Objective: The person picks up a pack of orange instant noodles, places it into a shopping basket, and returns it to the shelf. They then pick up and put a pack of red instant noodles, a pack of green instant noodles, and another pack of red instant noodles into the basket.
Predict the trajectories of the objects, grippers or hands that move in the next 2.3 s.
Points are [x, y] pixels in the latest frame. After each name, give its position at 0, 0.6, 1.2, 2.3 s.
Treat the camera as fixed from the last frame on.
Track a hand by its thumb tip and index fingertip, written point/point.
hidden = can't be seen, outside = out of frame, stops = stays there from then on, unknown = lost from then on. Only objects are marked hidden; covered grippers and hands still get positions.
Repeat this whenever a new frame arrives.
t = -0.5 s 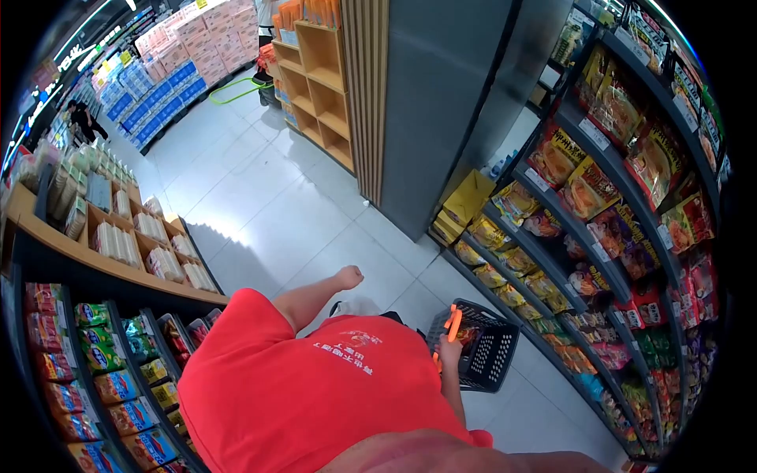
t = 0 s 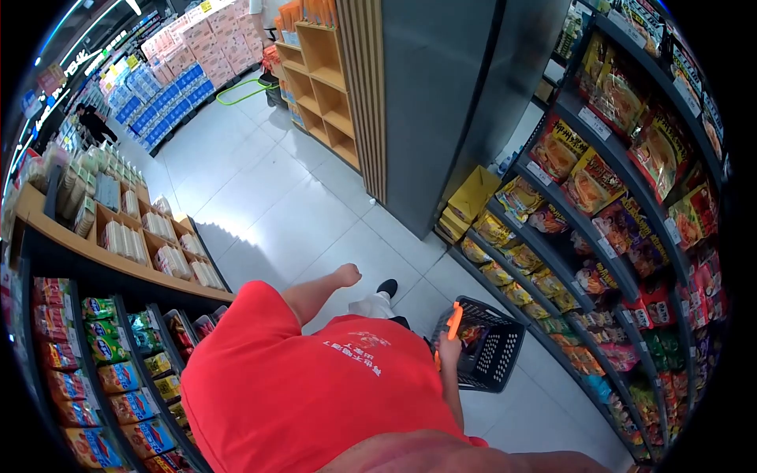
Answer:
left hand: [359, 277]/[355, 278] [368, 281]/[364, 282] [340, 285]/[336, 288] [348, 277]/[346, 279]
right hand: [443, 333]/[442, 337] [442, 333]/[442, 337] [446, 324]/[447, 322] [447, 325]/[450, 325]

